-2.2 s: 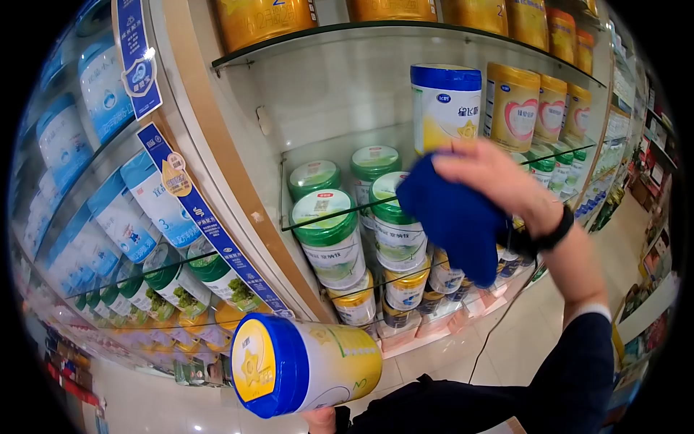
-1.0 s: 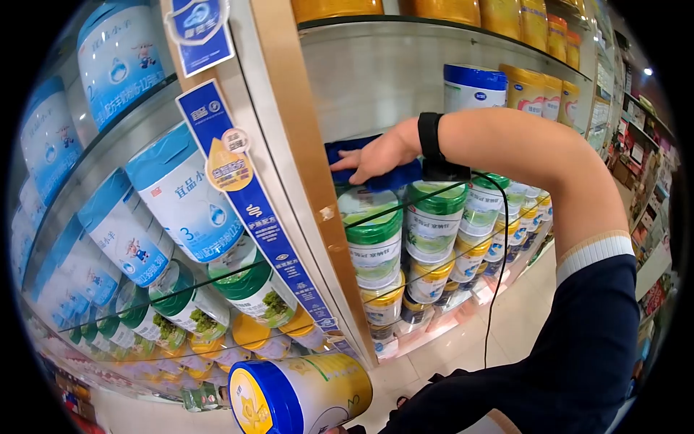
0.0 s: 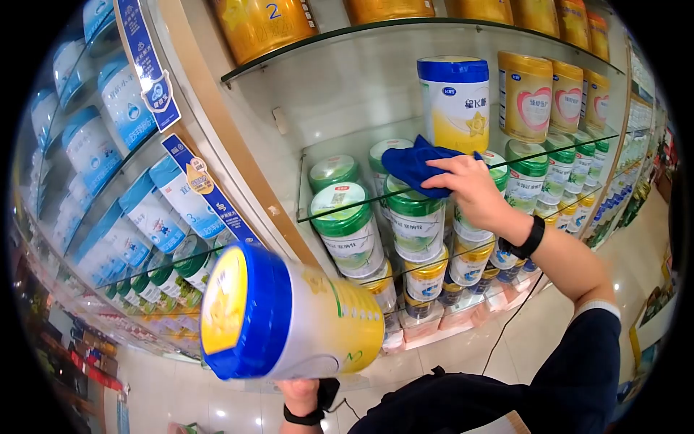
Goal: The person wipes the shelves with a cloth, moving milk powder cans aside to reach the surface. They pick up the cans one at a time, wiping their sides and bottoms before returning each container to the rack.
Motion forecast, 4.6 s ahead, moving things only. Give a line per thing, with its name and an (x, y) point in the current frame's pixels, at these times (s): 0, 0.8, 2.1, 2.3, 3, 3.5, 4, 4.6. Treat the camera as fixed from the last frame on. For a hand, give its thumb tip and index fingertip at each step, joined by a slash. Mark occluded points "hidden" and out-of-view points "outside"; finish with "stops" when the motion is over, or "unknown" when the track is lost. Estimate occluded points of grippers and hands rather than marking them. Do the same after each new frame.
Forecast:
dark blue cloth: (418, 166) (520, 267) (513, 264) (514, 269) (542, 290) (536, 302) (538, 287) (497, 133)
white and yellow milk powder can with blue lid: (295, 317) (345, 149) (337, 136) (335, 137) stops
white and yellow milk powder can with blue lid: (454, 105) (454, 105) (454, 105) (454, 105) (454, 108) (448, 108) (436, 112) (426, 123)
left hand: (291, 377)/(270, 330) (359, 161)/(296, 141) (344, 149)/(296, 128) (336, 156)/(292, 140) (489, 62)/(422, 40) (494, 79)/(455, 69) (472, 75)/(434, 49) (453, 92)/(415, 44)
right hand: (457, 183)/(429, 177) (542, 259)/(532, 234) (530, 256)/(519, 235) (533, 260)/(522, 241) (556, 282)/(547, 265) (551, 293)/(543, 277) (555, 276)/(542, 258) (493, 153)/(481, 138)

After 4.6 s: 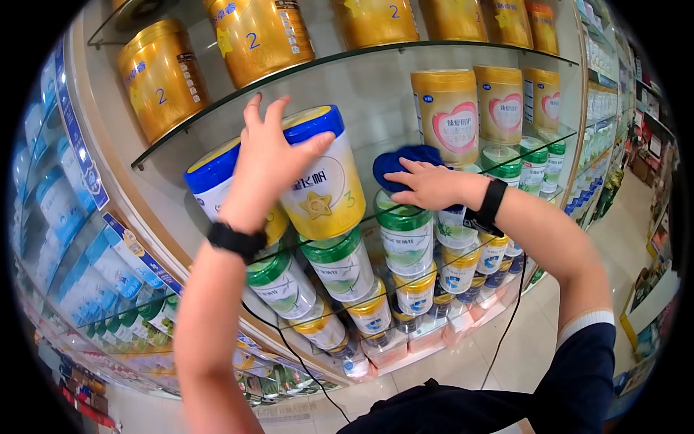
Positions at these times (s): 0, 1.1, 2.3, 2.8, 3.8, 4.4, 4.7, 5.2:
dark blue cloth: (403, 168) (389, 176) (393, 171) (425, 172) (389, 171) (386, 186) (384, 195) (423, 177)
white and yellow milk powder can with blue lid: (318, 174) (313, 170) (311, 172) (322, 179) (299, 175) (268, 174) (281, 156) (337, 158)
left hand: (323, 144)/(283, 100) (339, 209)/(267, 177) (342, 211)/(262, 178) (352, 240)/(262, 201) (344, 232)/(251, 208) (320, 236)/(224, 208) (326, 223)/(231, 193) (373, 206)/(284, 163)
right hand: (397, 193)/(388, 175) (399, 203)/(373, 196) (399, 176)/(377, 147) (380, 209)/(362, 147) (378, 182)/(372, 164) (350, 225)/(327, 217) (409, 212)/(385, 202) (451, 196)/(430, 180)

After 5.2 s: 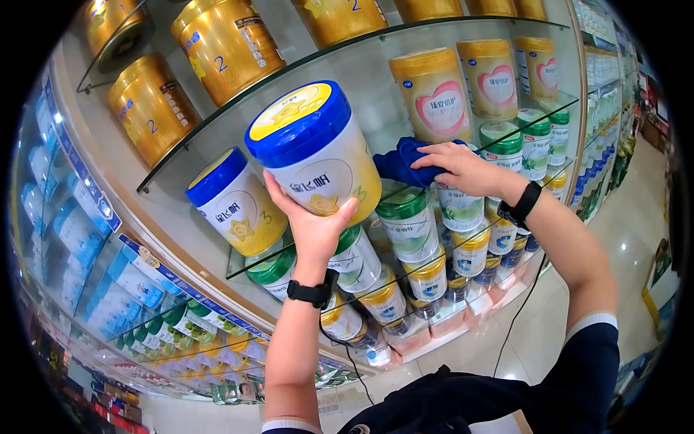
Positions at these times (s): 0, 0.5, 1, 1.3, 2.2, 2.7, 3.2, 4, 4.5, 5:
dark blue cloth: (410, 163) (404, 163) (408, 163) (407, 162) (403, 164) (402, 165) (402, 163) (395, 169) stops
left hand: (354, 199)/(266, 169) (340, 177)/(271, 160) (341, 175)/(271, 160) (341, 181)/(275, 163) (265, 222)/(198, 218) (255, 229)/(198, 218) (341, 196)/(267, 173) stops
right hand: (441, 179)/(416, 166) (441, 181)/(416, 165) (441, 180)/(417, 165) (442, 180)/(417, 164) (440, 183)/(416, 163) (441, 182)/(414, 163) (440, 181)/(416, 161) (417, 185)/(406, 162) stops

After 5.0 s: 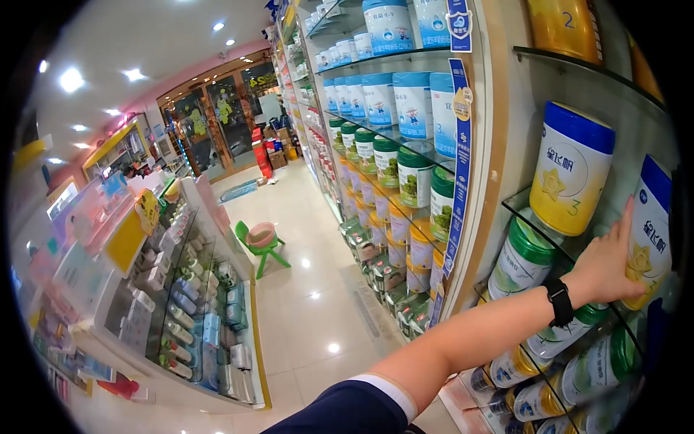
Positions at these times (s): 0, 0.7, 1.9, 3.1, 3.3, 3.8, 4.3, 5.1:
white and yellow milk powder can with blue lid: (651, 233) (641, 252) (658, 235) (649, 231) (652, 232) (651, 231) (643, 212) (643, 212)
left hand: (627, 290)/(623, 197) (621, 294)/(618, 196) (630, 292)/(620, 192) (642, 293)/(633, 199) (641, 293)/(632, 200) (643, 292)/(637, 200) (655, 276)/(651, 205) unknown

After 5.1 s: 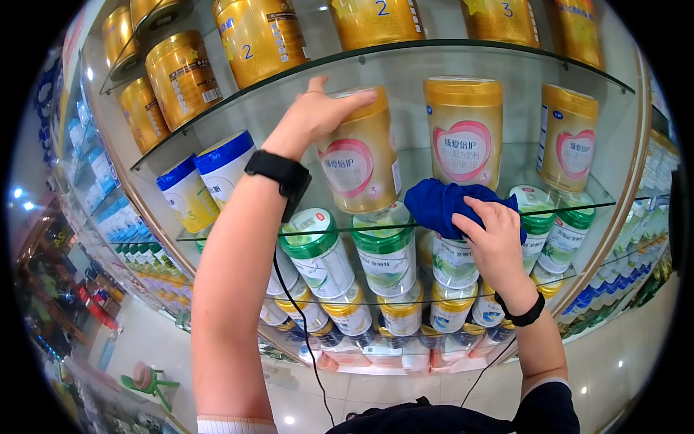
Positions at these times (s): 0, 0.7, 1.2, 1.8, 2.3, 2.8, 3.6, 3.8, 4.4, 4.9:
dark blue cloth: (450, 207) (449, 208) (436, 203) (363, 156) (374, 170) (389, 201) (433, 199) (434, 199) (413, 211) (420, 208)
gold milk powder can with pink heart: (358, 150) (352, 154) (293, 170) (291, 173) (290, 174) (280, 171) (325, 156) (333, 153) stops
left hand: (373, 99)/(319, 83) (376, 104)/(344, 85) (295, 123)/(274, 93) (285, 128)/(273, 110) (282, 128)/(276, 114) (269, 143)/(244, 107) (330, 202)/(286, 162) (342, 197)/(296, 159) (339, 216)/(295, 161) (338, 215)/(296, 160)
right hand: (474, 235)/(459, 217) (473, 235)/(459, 217) (465, 228)/(452, 205) (360, 152)/(364, 135) (364, 190)/(364, 178) (434, 228)/(408, 216) (474, 208)/(464, 185) (474, 210)/(463, 187) (433, 211)/(436, 192) (423, 235)/(417, 204)

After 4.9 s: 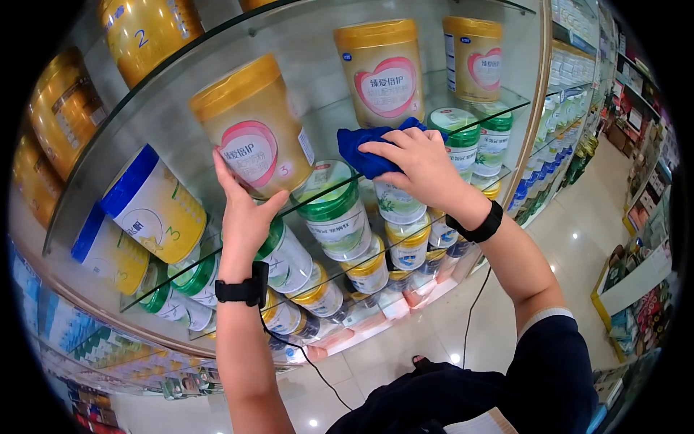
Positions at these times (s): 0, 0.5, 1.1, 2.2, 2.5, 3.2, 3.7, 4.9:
dark blue cloth: (374, 150) (436, 130) (436, 95) (463, 100) stops
gold milk powder can with pink heart: (381, 75) (381, 75) (381, 75) (385, 77) (383, 78) (367, 85) (362, 88) (353, 87)
left hand: (284, 192)/(216, 152) (282, 193)/(214, 151) (283, 192)/(218, 149) (274, 176)/(233, 163) (391, 140)/(353, 108) (405, 136)/(331, 104) (393, 134)/(321, 105) (398, 135)/(336, 101)
right hand: (382, 177)/(367, 148) (453, 145)/(438, 119) (409, 86)/(401, 80) (416, 78)/(430, 59) (424, 66)/(415, 64) (422, 77)/(402, 78) (417, 88)/(402, 79) (402, 119)/(400, 79)

